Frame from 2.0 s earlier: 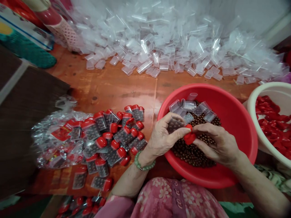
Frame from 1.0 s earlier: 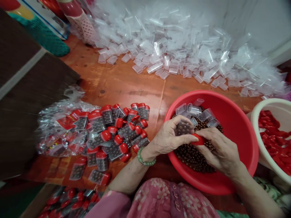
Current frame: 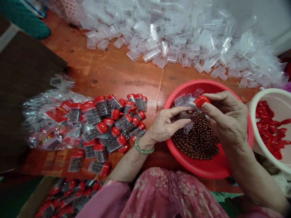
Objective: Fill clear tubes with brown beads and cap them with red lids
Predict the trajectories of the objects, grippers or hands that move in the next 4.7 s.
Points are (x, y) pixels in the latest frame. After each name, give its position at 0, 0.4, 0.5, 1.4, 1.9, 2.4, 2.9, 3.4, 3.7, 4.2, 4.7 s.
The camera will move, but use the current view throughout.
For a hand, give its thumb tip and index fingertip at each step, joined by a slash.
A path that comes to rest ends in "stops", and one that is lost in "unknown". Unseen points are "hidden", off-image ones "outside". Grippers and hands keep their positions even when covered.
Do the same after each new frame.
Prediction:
clear tube of brown beads: (188, 115) (190, 115) (190, 115) (187, 114) (191, 120) (190, 122) (195, 128) (216, 109) (201, 116) (188, 117) (195, 110)
red lid: (201, 102) (201, 104) (200, 105) (191, 105) (195, 108) (194, 110) (197, 116) (225, 95) (206, 104) (189, 108) (199, 99)
left hand: (194, 121)/(200, 112) (195, 122)/(202, 112) (195, 122)/(203, 112) (197, 116)/(200, 116) (180, 98)/(200, 114) (202, 153)/(203, 96) (203, 163)/(207, 106) (186, 146)/(186, 92) (191, 134)/(187, 97) (181, 108)/(187, 99) (184, 108)/(187, 96)
right hand: (200, 105)/(200, 98) (200, 108)/(200, 100) (199, 109)/(200, 101) (180, 123)/(187, 98) (180, 126)/(190, 103) (180, 130)/(190, 103) (181, 137)/(192, 110) (189, 122)/(214, 91) (184, 125)/(200, 96) (187, 116)/(204, 92) (185, 116)/(201, 89)

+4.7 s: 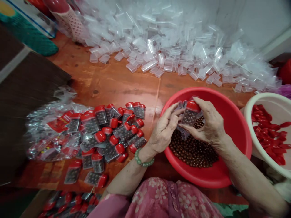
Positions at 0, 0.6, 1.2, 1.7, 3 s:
clear tube of brown beads: (189, 117) (189, 121) (165, 116) (91, 124) hidden
red lid: (193, 107) (192, 109) (164, 103) (98, 117) hidden
left hand: (178, 116)/(182, 103) (189, 124)/(193, 112) (162, 121)/(164, 111) (94, 122)/(91, 115) (180, 146)/(189, 140)
right hand: (181, 123)/(193, 97) (181, 134)/(197, 96) (221, 127)/(229, 117) (202, 119)/(201, 118) (183, 152)/(181, 143)

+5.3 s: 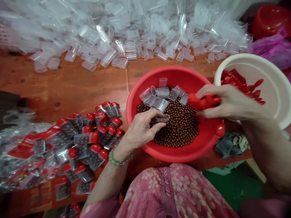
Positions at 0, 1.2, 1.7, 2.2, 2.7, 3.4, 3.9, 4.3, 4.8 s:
clear tube of brown beads: (161, 119) (163, 123) (174, 124) (164, 128) (163, 128) (163, 124) (150, 121) (152, 119) (161, 124)
left hand: (166, 123)/(165, 120) (165, 127)/(169, 122) (152, 113)/(159, 108) (147, 109)/(153, 107) (161, 143)/(168, 122) (169, 129)/(168, 116) (161, 124)/(161, 113) (163, 123)/(164, 115) (167, 126)/(170, 123)

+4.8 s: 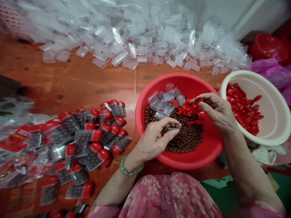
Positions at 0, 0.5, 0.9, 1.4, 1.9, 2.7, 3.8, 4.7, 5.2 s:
clear tube of brown beads: (171, 127) (168, 125) (166, 123) (168, 120) (170, 122) (166, 120) (166, 120) (164, 124) (166, 126)
red lid: (198, 103) (193, 106) (178, 117) (190, 107) (191, 107) (188, 114) (168, 113) (166, 116) (166, 116)
left hand: (178, 129)/(180, 126) (178, 127)/(180, 124) (177, 127)/(176, 123) (179, 128)/(181, 124) (180, 130)/(181, 121) (177, 125)/(176, 120) (174, 124)/(178, 122) (173, 124)/(173, 125) (171, 111)/(176, 123)
right hand: (197, 104)/(194, 100) (192, 108)/(188, 101) (179, 120)/(170, 112) (192, 107)/(185, 99) (191, 108)/(186, 99) (185, 116)/(182, 111) (168, 123)/(165, 111) (161, 128)/(162, 110) (164, 132)/(160, 107)

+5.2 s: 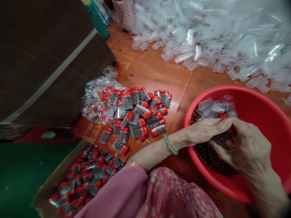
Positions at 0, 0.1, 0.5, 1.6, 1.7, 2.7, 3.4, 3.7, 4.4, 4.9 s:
clear tube of brown beads: (223, 136) (218, 134) (138, 101) hidden hidden hidden hidden hidden hidden hidden
red lid: (229, 126) (225, 122) (141, 94) hidden hidden hidden hidden hidden hidden hidden
clear tube of brown beads: hidden hidden (215, 124) (213, 134) (212, 137) (239, 137) (265, 132) (279, 130) (266, 131) (271, 133)
left hand: (240, 124)/(238, 138) (231, 121)/(233, 133) (173, 95)/(176, 114) (175, 113)/(177, 108) (179, 117)/(181, 111) (218, 146)/(217, 139) (216, 139)/(223, 135) (217, 143)/(223, 134) (216, 141)/(223, 136) (213, 139)/(223, 135)

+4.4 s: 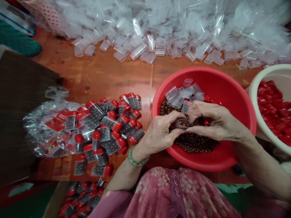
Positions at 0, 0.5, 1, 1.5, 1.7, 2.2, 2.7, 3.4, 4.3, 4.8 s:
clear tube of brown beads: (181, 124) (183, 126) (190, 116) (191, 117) (181, 115) (161, 124) hidden (153, 119) (133, 119) (128, 120)
red lid: hidden hidden hidden hidden (203, 107) (193, 114) (187, 113) (191, 106) (180, 111) (177, 110)
left hand: (184, 130)/(187, 122) (181, 128)/(187, 122) (185, 126)/(187, 120) (187, 129)/(190, 123) (185, 126)/(188, 121) (186, 123)/(187, 118) (184, 119)/(184, 114) (185, 123)/(188, 119) (182, 119)/(180, 123) (188, 121)/(190, 121)
right hand: (187, 129)/(193, 128) (187, 132)/(185, 130) (215, 109)/(212, 111) (199, 110)/(195, 112) (202, 106)/(200, 107) (197, 102)/(202, 103) (195, 120)/(183, 111) (190, 111)/(190, 97) (174, 130)/(173, 99) (172, 126)/(170, 97)

